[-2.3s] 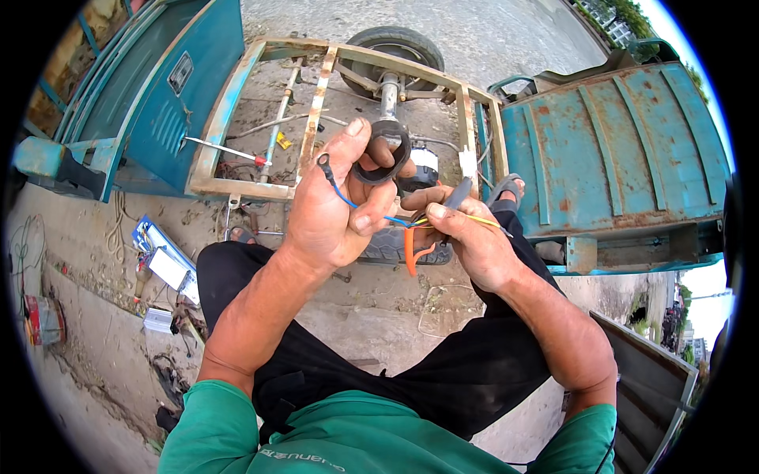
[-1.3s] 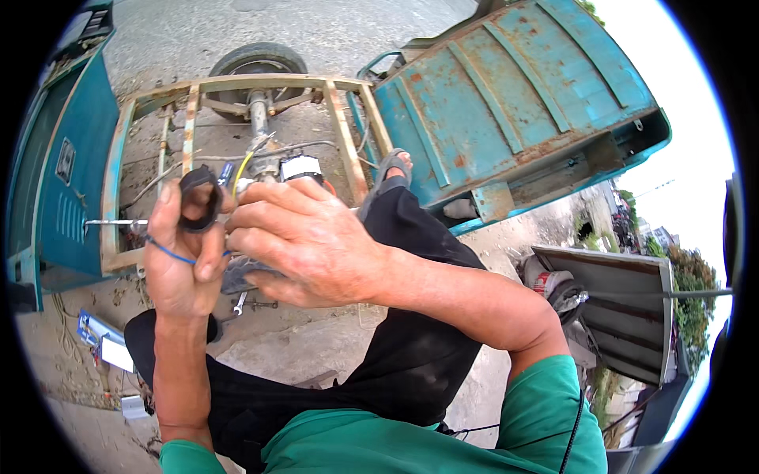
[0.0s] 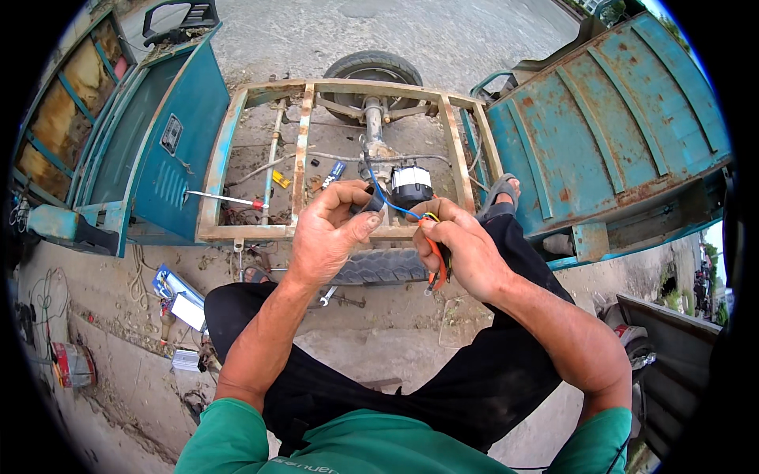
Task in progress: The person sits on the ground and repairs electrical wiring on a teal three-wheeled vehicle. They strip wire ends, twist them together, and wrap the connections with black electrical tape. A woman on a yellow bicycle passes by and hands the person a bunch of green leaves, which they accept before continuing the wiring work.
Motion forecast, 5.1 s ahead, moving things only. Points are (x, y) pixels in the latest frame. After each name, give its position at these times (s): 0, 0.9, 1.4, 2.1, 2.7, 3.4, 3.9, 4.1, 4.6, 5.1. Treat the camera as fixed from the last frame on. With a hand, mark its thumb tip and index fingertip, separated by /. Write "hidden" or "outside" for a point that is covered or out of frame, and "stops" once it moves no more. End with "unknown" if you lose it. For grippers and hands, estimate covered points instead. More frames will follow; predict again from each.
black electrical tape roll: (371, 201) (397, 228) (399, 222) (406, 205) hidden hidden hidden hidden hidden (357, 241)
orange motor cable with colored wires: (428, 231) (424, 226) (423, 214) (411, 225) (409, 233) (447, 222) (468, 230) (465, 238) (447, 236) (479, 209)
left hand: (376, 219)/(365, 197) (390, 252)/(386, 233) (383, 235)/(394, 227) (378, 231)/(376, 220) (392, 230)/(381, 219) (313, 201)/(317, 198) (296, 188)/(303, 185) (290, 174)/(297, 174) (317, 185)/(320, 186) (353, 220)/(349, 217)
right hand: (426, 222)/(414, 223) (415, 224)/(407, 215) (421, 217)/(422, 199) (410, 232)/(418, 220) (403, 242)/(406, 229) (441, 219)/(440, 212) (459, 223)/(458, 214) (460, 224)/(456, 222) (449, 216)/(444, 221) (483, 200)/(473, 198)

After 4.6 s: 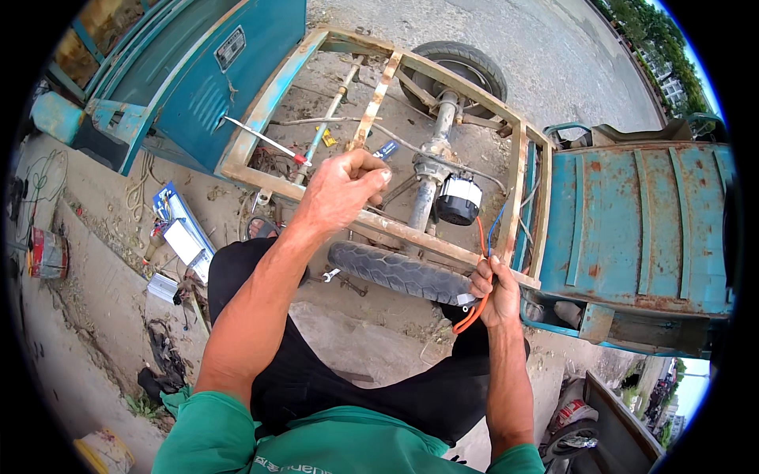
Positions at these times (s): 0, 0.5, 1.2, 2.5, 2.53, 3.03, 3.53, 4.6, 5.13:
black electrical tape roll: hidden (381, 231) (381, 231) (303, 262) (308, 264) (420, 261) (442, 254) (481, 240) (479, 257)
orange motor cable with colored wires: (489, 275) (522, 255) (522, 248) (457, 266) (451, 272) (486, 289) (488, 271) (487, 265) (490, 258)
left hand: (384, 175)/(384, 175) (397, 219)/(393, 212) (309, 256)/(307, 246) (293, 269)/(283, 264) (299, 270)/(288, 264) (414, 272)/(418, 258) (435, 269)/(427, 259) (466, 267)/(458, 246) (457, 276)/(453, 258)
right hand: (498, 256)/(491, 258) (529, 248)/(520, 242) (528, 242)/(517, 237) (459, 253)/(452, 246) (455, 259)/(448, 251) (482, 272)/(483, 252) (481, 267)/(475, 250) (486, 265)/(484, 248) (493, 258)/(495, 244)

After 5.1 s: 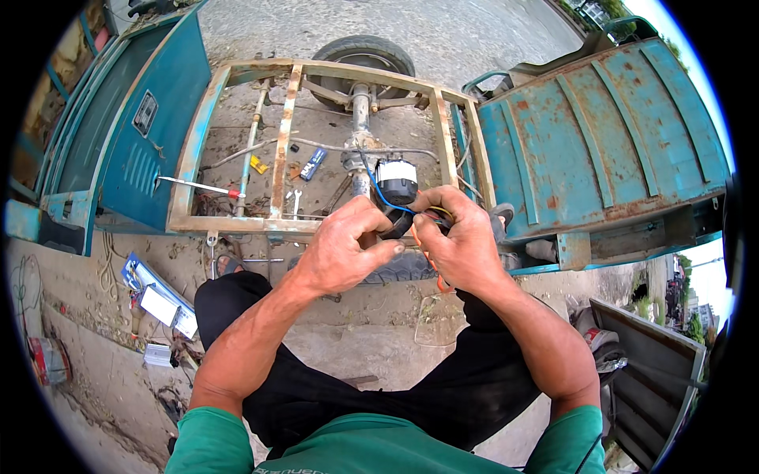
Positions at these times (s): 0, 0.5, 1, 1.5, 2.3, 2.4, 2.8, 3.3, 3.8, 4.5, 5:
black electrical tape roll: (396, 224) (390, 225) (397, 209) (385, 207) (395, 211) (396, 211) (391, 223) (385, 259) (388, 262) (399, 234) (404, 220)
orange motor cable with colored wires: (419, 223) (416, 221) (418, 230) (407, 239) (413, 229) (413, 229) (409, 238) (409, 244) (415, 233) (421, 231) (416, 248)
left hand: (394, 250)/(385, 234) (379, 224)/(389, 227) (381, 234)/(386, 205) (383, 226)/(376, 219) (391, 238)/(381, 231) (392, 235)/(387, 229) (390, 222)/(386, 226) (373, 243)/(379, 238) (375, 251)/(386, 231) (385, 236)/(389, 234) (388, 248)/(383, 245)
right hand: (422, 221)/(419, 208) (413, 225)/(410, 216) (403, 237)/(401, 235) (396, 248)/(394, 244) (402, 238)/(412, 222) (401, 236)/(415, 220) (397, 240)/(413, 214) (396, 247)/(401, 231) (401, 243)/(398, 238) (402, 233)/(408, 236) (407, 225)/(408, 238)

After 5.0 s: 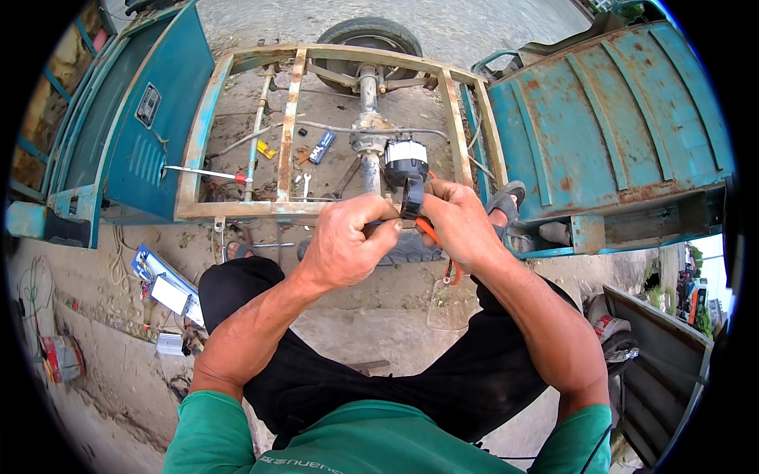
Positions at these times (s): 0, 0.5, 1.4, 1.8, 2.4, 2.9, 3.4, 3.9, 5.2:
black electrical tape roll: (412, 198) (395, 195) (395, 247) (400, 254) (419, 218) (411, 216) (390, 257) (402, 253) hidden
orange motor cable with colored wires: (425, 226) (417, 214) (414, 228) (419, 234) (427, 239) (420, 247) (413, 247) (429, 239) (387, 237)
left hand: (395, 226)/(390, 224) (379, 216)/(373, 226) (380, 229)/(379, 224) (385, 231)/(389, 225) (393, 234)/(395, 229) (386, 244)/(390, 234) (381, 242)/(386, 231) (390, 237)/(395, 233) (352, 204)/(344, 213)
right hand: (414, 203)/(416, 216) (406, 220)/(417, 198) (405, 243)/(406, 222) (417, 245)/(412, 222) (415, 215)/(416, 211) (405, 219)/(406, 226) (417, 216)/(407, 218) (412, 255)/(412, 239) (400, 249)/(406, 234)

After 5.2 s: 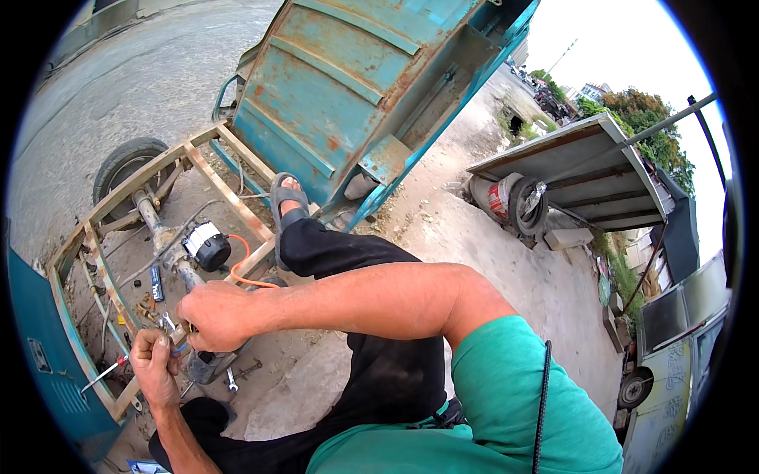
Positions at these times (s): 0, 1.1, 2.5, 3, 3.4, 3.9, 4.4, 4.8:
black electrical tape roll: hidden (208, 354) (214, 366) (182, 337) (192, 358) (197, 371) (181, 339) (191, 359)
orange motor cable with colored wires: (193, 335) (215, 329) (217, 345) (211, 341) (208, 340) (203, 337) (211, 343) (206, 346)
left hand: (158, 334)/(161, 342) (191, 350)/(186, 334) (199, 360)/(188, 342) (177, 331)/(177, 329) (169, 342)/(162, 320) (187, 357)/(178, 346) (179, 336)/(181, 333) (168, 345)/(165, 319)
right hand: (203, 338)/(202, 323) (189, 326)/(203, 332) (198, 343)/(221, 348) (196, 358)/(196, 343) (200, 355)/(194, 340) (196, 346)/(211, 346) (204, 360)/(190, 345) (206, 357)/(194, 348)

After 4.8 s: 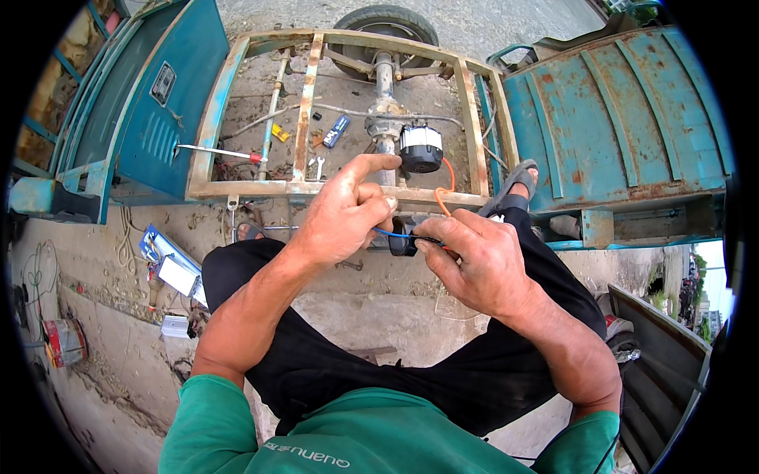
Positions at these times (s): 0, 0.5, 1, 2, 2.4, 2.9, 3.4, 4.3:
black electrical tape roll: (402, 236) (401, 250) (398, 213) (395, 233) (400, 219) (405, 245) (381, 204) (408, 255)
orange motor cable with colored wires: (435, 242) (450, 234) (447, 249) (460, 245) (438, 243) (458, 231) (457, 249) (460, 235)
left hand: (390, 203)/(401, 178) (398, 234)/(421, 219) (406, 208)/(404, 213) (404, 220)/(409, 210) (412, 212)/(411, 217) (392, 228)/(419, 209) (395, 188)/(401, 196) (395, 230)/(408, 207)
right hand: (426, 250)/(428, 234) (427, 242)/(429, 241) (429, 252)/(441, 239) (429, 251)/(430, 234) (430, 261)/(423, 244) (437, 235)/(433, 229) (436, 247)/(435, 230) (439, 242)/(438, 235)

